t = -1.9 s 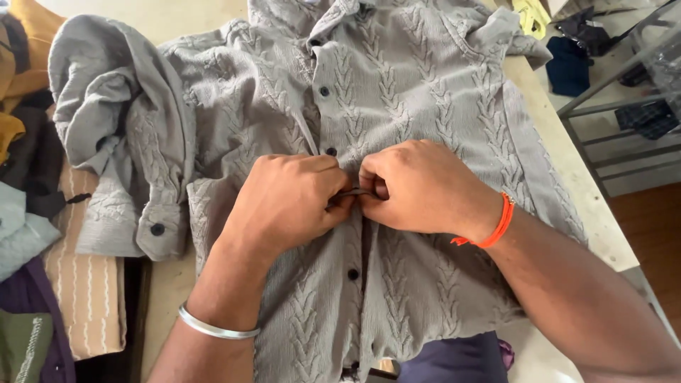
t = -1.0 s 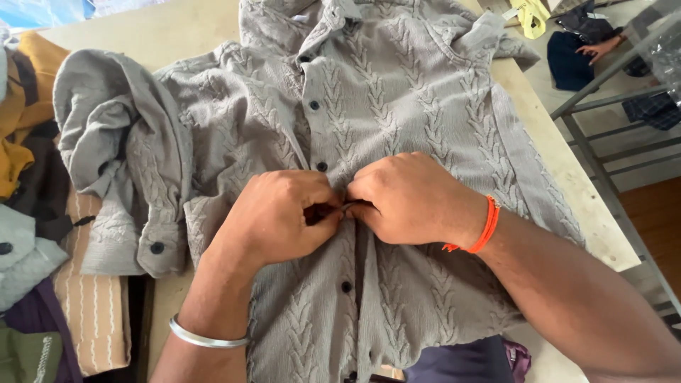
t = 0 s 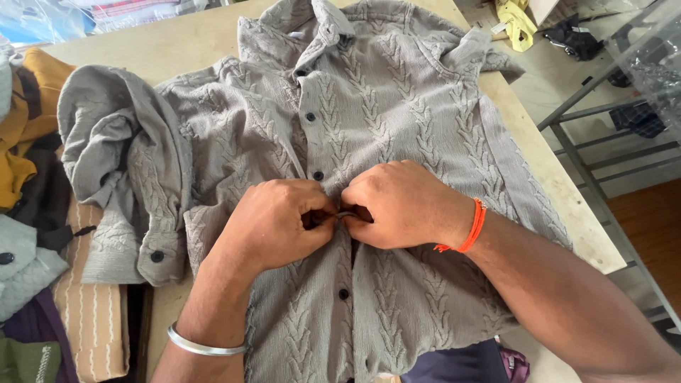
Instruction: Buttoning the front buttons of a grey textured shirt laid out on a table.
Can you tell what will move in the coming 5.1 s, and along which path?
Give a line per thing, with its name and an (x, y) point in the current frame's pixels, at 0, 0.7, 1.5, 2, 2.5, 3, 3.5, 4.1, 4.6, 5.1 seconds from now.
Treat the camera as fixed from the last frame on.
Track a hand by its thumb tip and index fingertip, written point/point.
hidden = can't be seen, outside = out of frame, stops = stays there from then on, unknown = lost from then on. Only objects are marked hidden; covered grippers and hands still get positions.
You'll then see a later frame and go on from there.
left hand: (326, 225)/(329, 213) (326, 226)/(320, 218) (327, 225)/(336, 211) (331, 221)/(337, 211) (331, 221)/(339, 208) stops
right hand: (353, 224)/(367, 213) (349, 223)/(360, 214) (353, 247)/(367, 239) (454, 277)/(502, 196) (413, 247)/(448, 178) (413, 247)/(451, 179) (414, 249)/(452, 178) outside unknown

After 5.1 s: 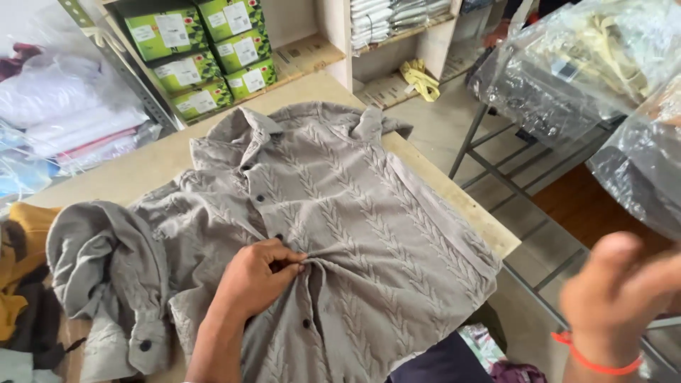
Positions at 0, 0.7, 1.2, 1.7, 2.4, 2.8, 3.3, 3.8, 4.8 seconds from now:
left hand: (296, 266)/(300, 255) (297, 269)/(300, 257) (295, 269)/(299, 256) (296, 270)/(299, 257) (297, 271)/(302, 257) (297, 271)/(302, 257) (295, 271)/(298, 258) (298, 271)/(301, 260) (307, 276)/(300, 270)

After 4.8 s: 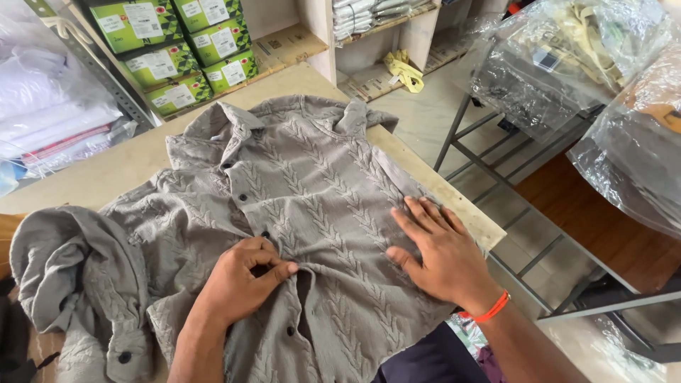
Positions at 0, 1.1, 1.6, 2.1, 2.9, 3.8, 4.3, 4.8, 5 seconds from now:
grey cable-textured button shirt: (288, 234) (288, 234) (285, 229) (279, 229) (274, 209) (286, 250) (301, 273) (301, 264) (294, 261)
left hand: (292, 271)/(285, 265) (284, 285)/(284, 272) (274, 270)/(277, 260) (249, 242)/(209, 213) (239, 212)/(196, 172) outside outside outside outside

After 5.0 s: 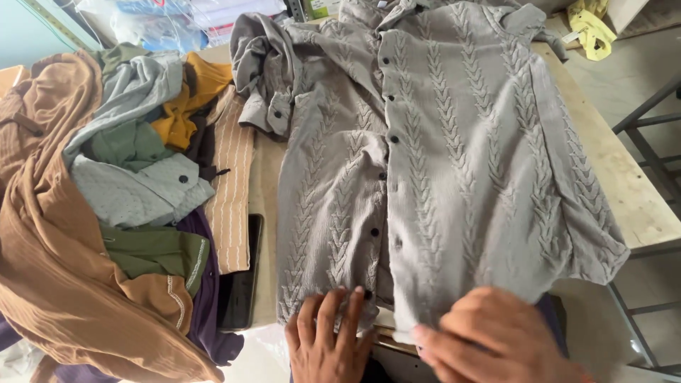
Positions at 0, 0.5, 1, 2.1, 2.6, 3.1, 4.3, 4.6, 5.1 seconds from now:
grey cable-textured button shirt: (413, 141) (411, 135) (418, 137) (405, 156) (407, 158) (410, 161) (400, 159) (398, 158) (398, 149)
left hand: (376, 329)/(359, 293) (355, 329)/(351, 309) (365, 321)/(364, 296) (365, 331)/(371, 310) (365, 339)/(374, 318) (386, 331)/(380, 314) (356, 154)/(357, 137) (358, 152)/(356, 133) (373, 201)/(369, 196)
right hand: (427, 356)/(420, 329) (405, 343)/(414, 327) (409, 315)/(402, 287) (429, 352)/(422, 343) (429, 356)/(422, 345) (425, 358)/(427, 353) (387, 134)/(401, 137) (386, 129)/(398, 129) (379, 188)/(409, 194)

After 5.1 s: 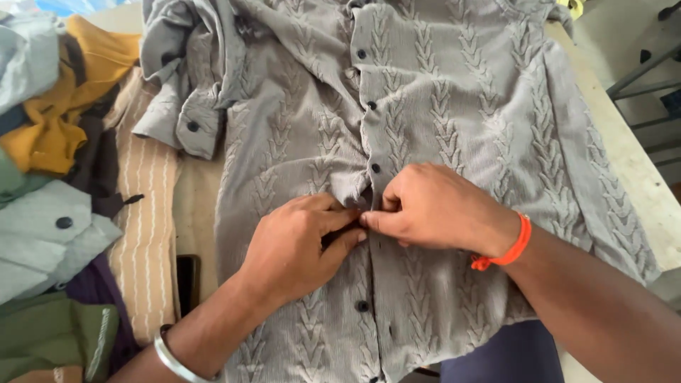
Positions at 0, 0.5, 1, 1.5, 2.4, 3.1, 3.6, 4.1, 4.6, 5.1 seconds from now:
grey cable-textured button shirt: (396, 165) (385, 162) (390, 164) (387, 167) stops
left hand: (356, 239)/(350, 229) (353, 233)/(353, 223) (355, 232)/(357, 225) (353, 231)/(356, 223) (357, 222)/(358, 218) (361, 230)/(360, 219) (354, 237)/(372, 199) (356, 236)/(354, 219) (357, 232)/(358, 211) (351, 236)/(359, 219)
right hand: (366, 221)/(405, 226) (370, 205)/(390, 217) (366, 243)/(395, 235) (385, 235)/(401, 246) (385, 224)/(395, 236) (388, 229)/(389, 237) (380, 246)/(390, 224) (380, 239)/(385, 222) (377, 232)/(386, 220) (382, 233)/(381, 214)

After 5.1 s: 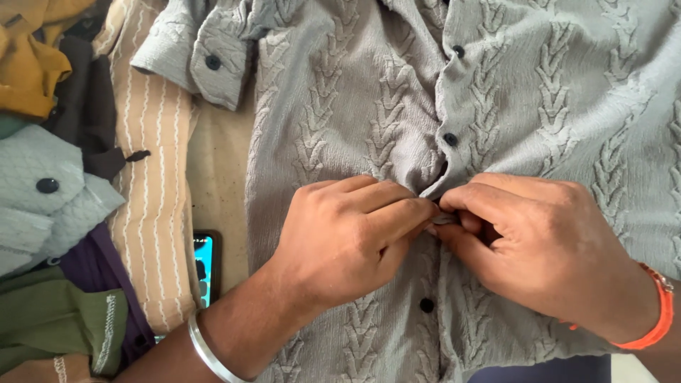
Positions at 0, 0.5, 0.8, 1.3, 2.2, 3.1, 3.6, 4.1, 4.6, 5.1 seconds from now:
grey cable-textured button shirt: (469, 141) (467, 140) (466, 144) (461, 147) (455, 146) (462, 151) (455, 150) (455, 153) (455, 151) (461, 151)
left hand: (406, 229)/(423, 211) (415, 226)/(423, 204) (414, 234)/(419, 218) (408, 237)/(413, 230) (413, 241)/(415, 229) (407, 247)/(429, 221) (416, 236)/(421, 218) (418, 230)/(414, 217) (420, 243)/(418, 229) (414, 244)/(440, 218)
right hand: (445, 230)/(450, 206) (450, 230)/(450, 199) (446, 228)/(449, 206) (447, 226)/(449, 203) (456, 224)/(447, 206) (437, 238)/(447, 212) (436, 233)/(449, 208) (440, 223)/(451, 209) (441, 220)/(469, 220) (445, 237)/(474, 231)

